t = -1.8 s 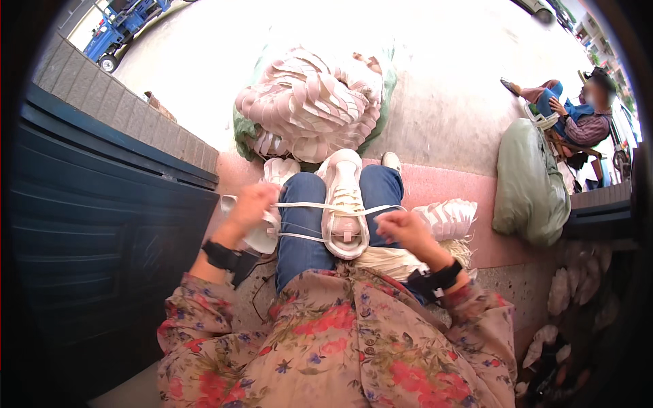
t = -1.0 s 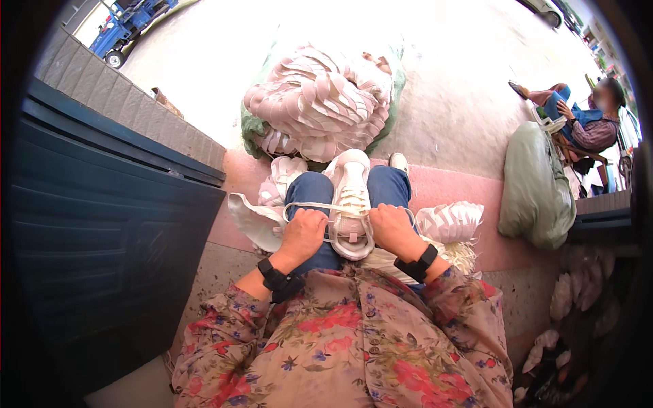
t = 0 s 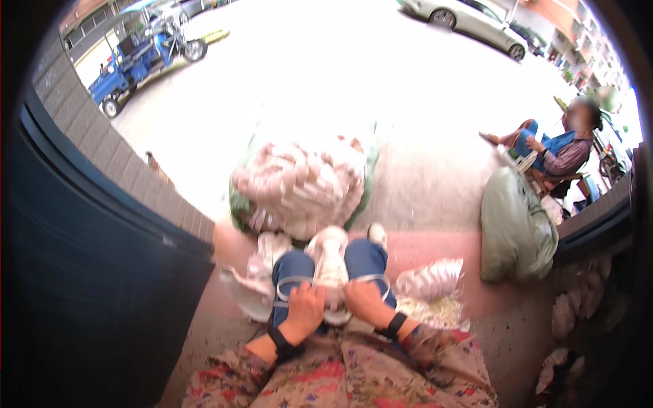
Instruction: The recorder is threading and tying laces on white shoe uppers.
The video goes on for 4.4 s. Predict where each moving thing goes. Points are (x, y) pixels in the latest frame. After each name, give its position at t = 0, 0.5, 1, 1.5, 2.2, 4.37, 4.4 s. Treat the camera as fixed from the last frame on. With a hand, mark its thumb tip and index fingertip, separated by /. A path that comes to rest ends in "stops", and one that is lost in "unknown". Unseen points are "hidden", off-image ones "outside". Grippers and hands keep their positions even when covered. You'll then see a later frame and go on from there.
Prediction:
left hand: (321, 300)/(321, 296) (331, 306)/(328, 302) (325, 298)/(327, 294) (333, 265)/(335, 264) (381, 300)/(380, 292) (210, 282)/(210, 284) (204, 280)/(206, 282)
right hand: (351, 297)/(352, 295) (351, 295)/(349, 289) (351, 300)/(345, 296) (340, 261)/(339, 256) (374, 226)/(375, 221) (337, 290)/(345, 292) (339, 290)/(346, 293)

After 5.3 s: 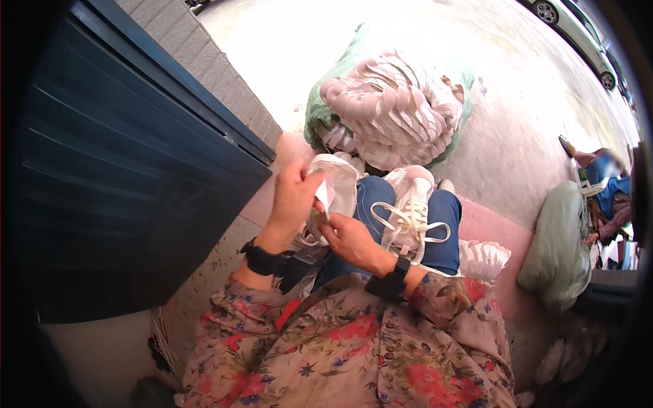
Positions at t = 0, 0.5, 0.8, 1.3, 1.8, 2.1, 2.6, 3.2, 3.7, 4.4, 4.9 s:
white and pink shoe upper: (332, 194) (354, 202) (366, 203) (421, 224) (405, 212) (411, 221) (420, 215) (419, 210) (411, 221) (414, 218) (435, 221)
left hand: (322, 172)/(315, 178) (328, 206)/(334, 215) (317, 212)/(309, 219) (385, 276)/(400, 256) (384, 240)/(385, 226) (379, 276)/(388, 266) (392, 266)/(405, 257) (405, 247)/(414, 236) (378, 232)/(375, 222) (386, 241)/(384, 226) (425, 272)/(423, 268)
right hand: (320, 227)/(322, 222) (360, 222)/(358, 224) (389, 219)/(378, 212) (451, 216)/(437, 206) (415, 248)/(394, 256) (409, 239)/(392, 238) (422, 238)/(430, 223) (424, 234)/(428, 223) (406, 250)/(415, 234) (412, 248)/(418, 233) (451, 278)/(451, 271)

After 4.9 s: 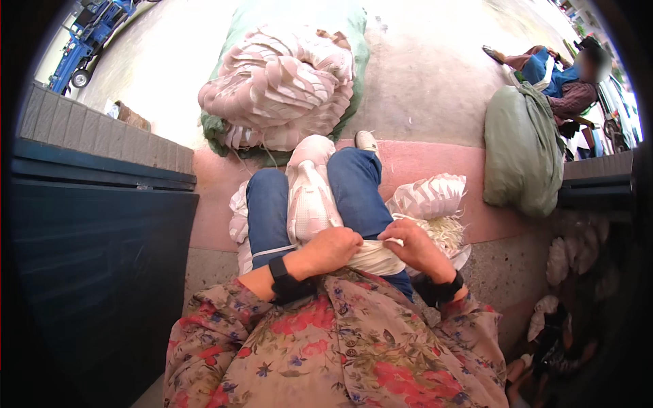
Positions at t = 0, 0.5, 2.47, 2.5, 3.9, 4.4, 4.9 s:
white flat shoelace: (372, 242) (361, 251) (315, 190) (315, 192) (322, 192) (316, 192) (313, 190)
left hand: (354, 249)/(353, 244) (361, 253)/(358, 251) (315, 193)/(315, 193) (316, 192)/(315, 191) (309, 196)/(304, 192) stops
right hand: (386, 244)/(383, 238) (369, 251)/(366, 247) (315, 196)/(308, 204) (314, 198)/(307, 206) (338, 192)/(338, 194) (325, 190)/(326, 192) (318, 189)/(321, 190)

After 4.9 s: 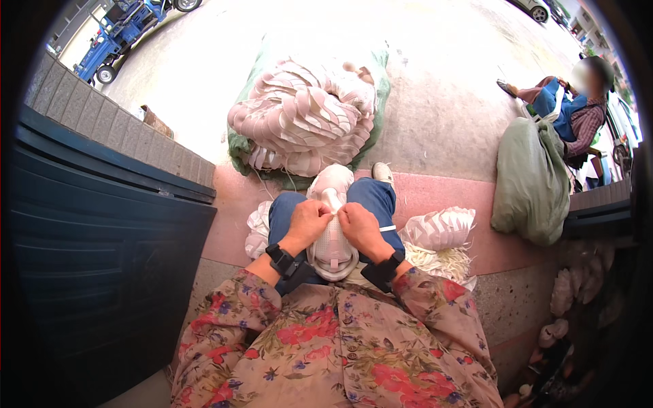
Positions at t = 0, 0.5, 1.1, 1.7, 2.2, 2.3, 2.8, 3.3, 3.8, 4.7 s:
white flat shoelace: (336, 212) (330, 211) (331, 213) (327, 217) (347, 214) (348, 212) (344, 214) (335, 213) (345, 214) (321, 216)
left hand: (332, 215)/(326, 213) (327, 218)/(323, 209) (154, 194)/(159, 196) (164, 202)/(163, 199) (344, 217)/(345, 223) (346, 214)/(347, 220) unknown
right hand: (341, 212)/(343, 213) (337, 215)/(332, 207) (413, 231)/(411, 227) (488, 203)/(487, 185) (365, 215)/(366, 214) (360, 219)/(358, 219) (353, 215)/(356, 217) (346, 219)/(353, 219) (350, 223)/(351, 221) (329, 216)/(336, 211)

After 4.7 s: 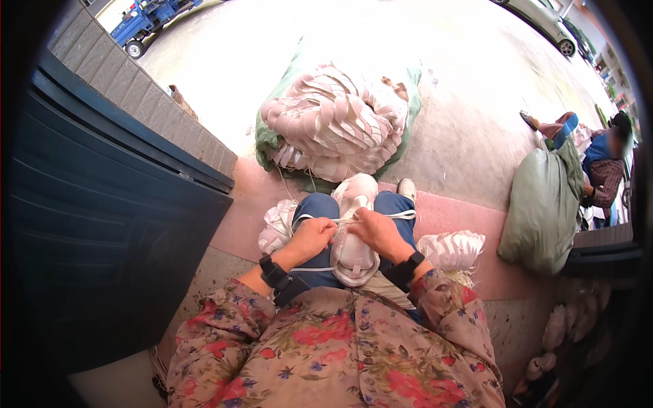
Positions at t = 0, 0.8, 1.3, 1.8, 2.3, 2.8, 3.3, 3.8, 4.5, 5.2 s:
white flat shoelace: (345, 221) (353, 210) (355, 218) (355, 221) (352, 220) (377, 224) (381, 211) (383, 219) (377, 226) (419, 214)
left hand: (336, 230)/(336, 232) (340, 218)/(339, 218) (342, 220)/(340, 220) (348, 232)/(343, 225) (341, 228)/(344, 226) (372, 253)/(376, 246) (383, 214)/(385, 217) (381, 214)/(385, 222) (347, 203)/(349, 199) (363, 212)/(364, 212)
right hand: (353, 223)/(360, 219) (354, 213)/(363, 214) (363, 215)/(359, 225) (354, 225)/(357, 231) (350, 232)/(352, 231) (397, 247)/(396, 258) (406, 195)/(399, 182) (402, 198)/(392, 186) (423, 199)/(410, 205) unknown

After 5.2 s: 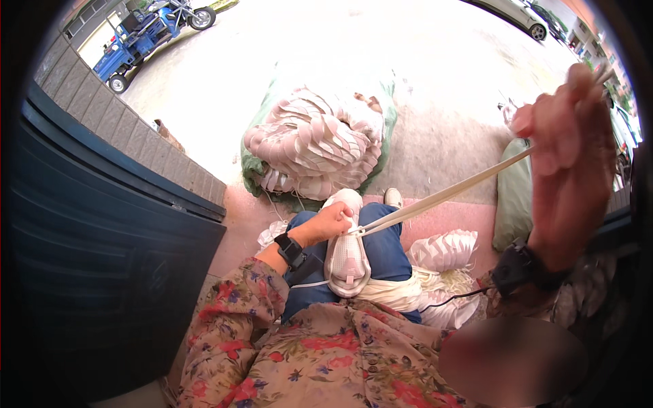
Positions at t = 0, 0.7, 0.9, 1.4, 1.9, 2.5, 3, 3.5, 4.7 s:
white flat shoelace: (393, 218) (406, 217) (406, 216) (405, 215) (386, 227) (361, 236) stops
left hand: (348, 225)/(350, 225) (366, 232)/(367, 229) (365, 230)/(367, 223) (368, 226)/(371, 223) (344, 234)/(336, 234) (346, 236)/(342, 238) (338, 229)/(334, 225) (340, 232)/(338, 233) (342, 232)/(342, 231)

